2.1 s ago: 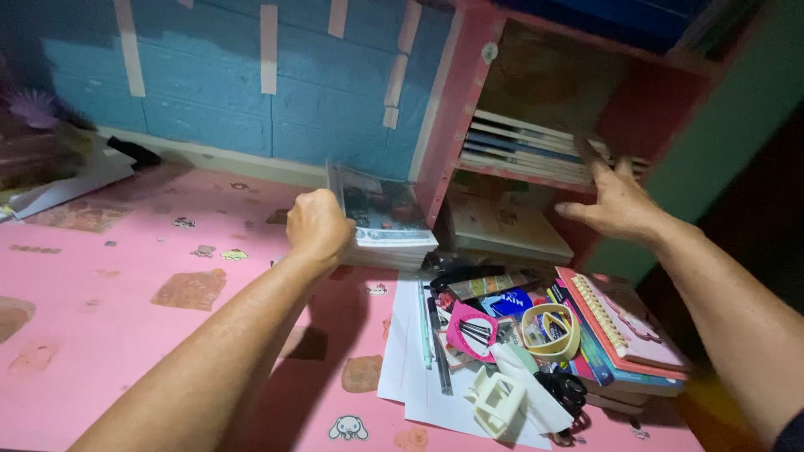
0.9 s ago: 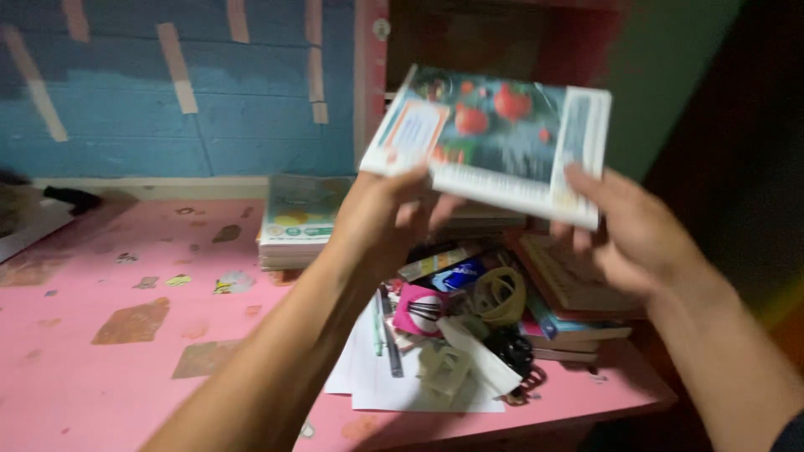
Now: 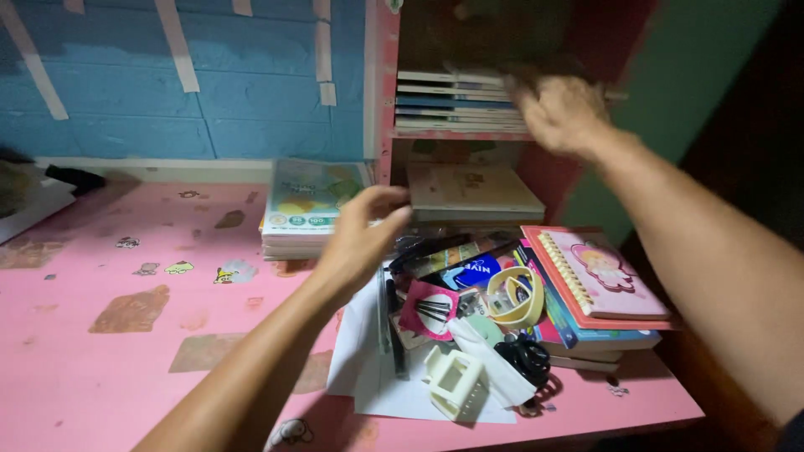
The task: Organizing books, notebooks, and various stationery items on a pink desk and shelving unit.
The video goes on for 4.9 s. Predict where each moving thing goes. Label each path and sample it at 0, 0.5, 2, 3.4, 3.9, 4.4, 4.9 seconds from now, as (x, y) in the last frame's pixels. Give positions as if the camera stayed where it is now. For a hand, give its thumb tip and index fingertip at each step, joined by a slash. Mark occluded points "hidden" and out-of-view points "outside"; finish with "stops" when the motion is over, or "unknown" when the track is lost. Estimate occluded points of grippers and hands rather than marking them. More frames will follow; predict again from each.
teal strawberry notebook: (515, 73) (499, 70) (508, 74) (508, 74) hidden hidden hidden
mint Mang Non notebook: (319, 196) (320, 197) (306, 262) (485, 63) (473, 70) (466, 65) (468, 65)
orange corgi notebook: hidden hidden (302, 201) (302, 201) (302, 201) (302, 201) (322, 201)
left hand: (405, 216)/(406, 198) (281, 226)/(260, 223) (319, 335)/(315, 289) (316, 296)/(339, 274) (313, 292)/(340, 276) (318, 284)/(343, 282) (288, 234)/(255, 234)
right hand: (510, 83)/(545, 128) (516, 70)/(515, 74) (362, 297)/(347, 305) (564, 40)/(576, 59) (492, 74)/(504, 107) (479, 67)/(486, 73) (483, 69)/(491, 74)

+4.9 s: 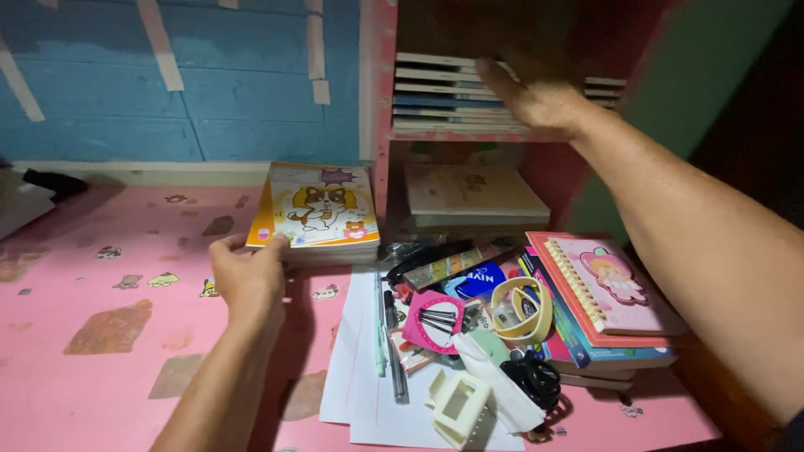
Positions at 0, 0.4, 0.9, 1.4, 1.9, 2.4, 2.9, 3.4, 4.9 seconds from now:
mint Mang Non notebook: (467, 62) (461, 61) (478, 45) (478, 45) hidden hidden hidden hidden hidden
orange corgi notebook: (315, 206) (295, 249) (285, 264) (458, 187) (537, 59) (514, 51) (494, 56) (512, 61) (515, 55)
white cartoon notebook with yellow starburst: hidden (281, 216) (281, 216) (281, 216) (281, 216) (281, 216) (281, 216) (281, 216) (298, 280)
left hand: (279, 241)/(244, 240) (258, 318)/(265, 298) (264, 320)/(256, 283) (424, 319)/(421, 260) (323, 363)/(320, 325) (316, 361)/(317, 323) (315, 362)/(317, 325) (314, 353)/(318, 329) (249, 335)/(255, 305)
right hand: (483, 66)/(491, 71) (477, 68)/(488, 55) (467, 204)/(474, 173) (541, 265)/(500, 292) (629, 75)/(614, 85) (580, 50)/(600, 5) (503, 73)/(505, 79) (513, 97)/(491, 72) (508, 145)/(504, 120)

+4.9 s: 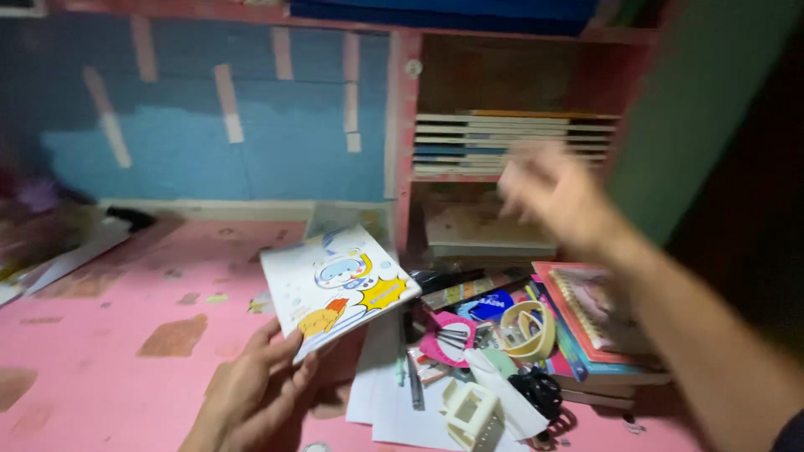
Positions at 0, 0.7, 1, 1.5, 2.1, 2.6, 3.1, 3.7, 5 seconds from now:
white cartoon notebook with yellow starburst: (337, 284) (548, 220) (573, 119) (541, 125) (497, 101) (493, 103) (480, 106) stops
mint Mang Non notebook: (349, 218) (349, 218) (349, 218) (349, 218) (349, 218) (349, 218) (349, 218) (354, 230) (347, 336)
left hand: (291, 339)/(296, 316) (467, 368)/(464, 330) (372, 370)/(371, 344) (360, 372)/(360, 350) (360, 372)/(361, 350) (358, 372)/(361, 350) (359, 376)/(363, 355) (335, 253)/(300, 262) (354, 433)/(334, 363)
right hand: (508, 182)/(506, 162) (623, 259)/(596, 244) (655, 148)/(620, 140) (621, 141)/(599, 150) (576, 99)/(584, 104) (558, 135)/(576, 137) (544, 144)/(566, 149) (503, 136)/(540, 101) (403, 386)/(383, 373)

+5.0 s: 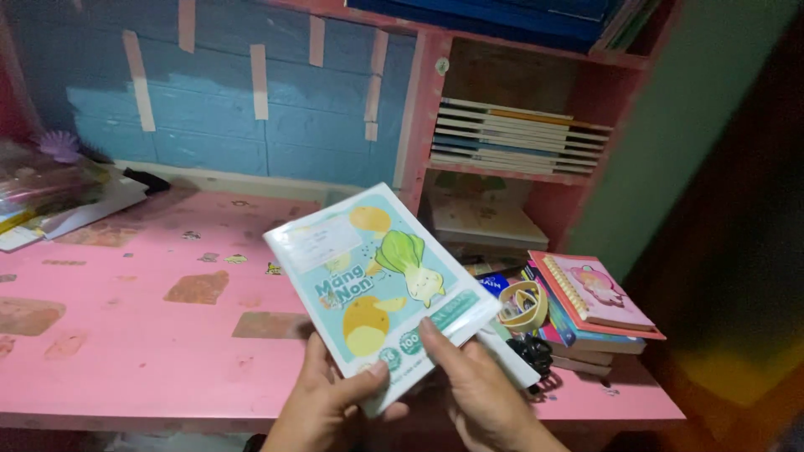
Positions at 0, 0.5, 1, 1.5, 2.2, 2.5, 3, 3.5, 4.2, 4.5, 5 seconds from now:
mint Mang Non notebook: (379, 286) (507, 248) (565, 97) (554, 104) (541, 100) (538, 99) (535, 100) (567, 102) stops
mint Mang Non notebook: hidden (373, 210) hidden hidden (372, 212) (370, 212) (364, 224) (357, 232) (454, 212) (511, 225) (612, 127)
left hand: (377, 373)/(357, 318) (407, 246)/(432, 252) (512, 98)/(507, 101) (522, 80)/(515, 111) (351, 233)/(320, 235) (348, 236)/(315, 241) (343, 257)/(329, 246) (337, 279)/(327, 259) (407, 302)/(390, 252) (442, 272)/(437, 239) (538, 141)/(525, 126)
right hand: (427, 331)/(405, 325) (594, 254)/(555, 248) (707, 108)/(671, 108) (588, 126)/(598, 90) (558, 119)/(555, 107) (553, 106)/(550, 108) (545, 112)/(549, 111) (554, 145)/(538, 134) (497, 291)/(464, 292) (562, 302)/(524, 304) (685, 172)/(639, 143)

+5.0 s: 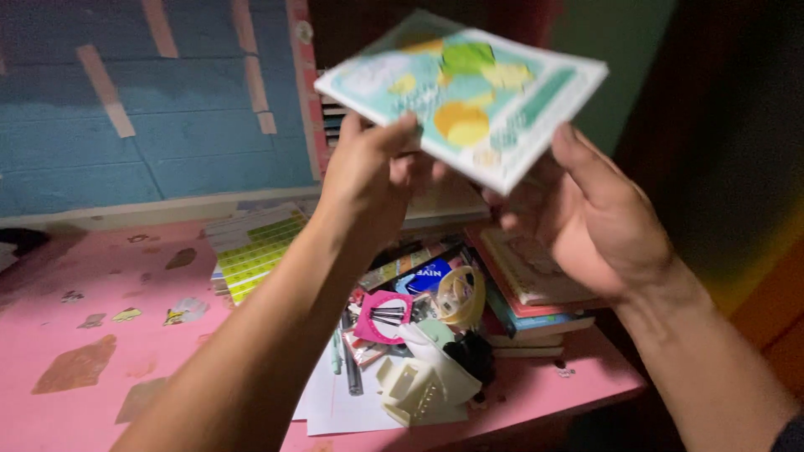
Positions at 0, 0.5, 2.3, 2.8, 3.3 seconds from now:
mint Mang Non notebook: (462, 94) (411, 50) (377, 51) (364, 68) (364, 68)
yellow-green label sheet: (258, 251) (258, 251) (258, 251) (242, 257) (148, 269)
left hand: (405, 119)/(396, 99) (379, 146)/(388, 144) unknown
right hand: (561, 136)/(510, 105) (511, 22)/(490, 33) (394, 97)/(416, 55) (275, 311)/(252, 275) (269, 282)/(220, 265)

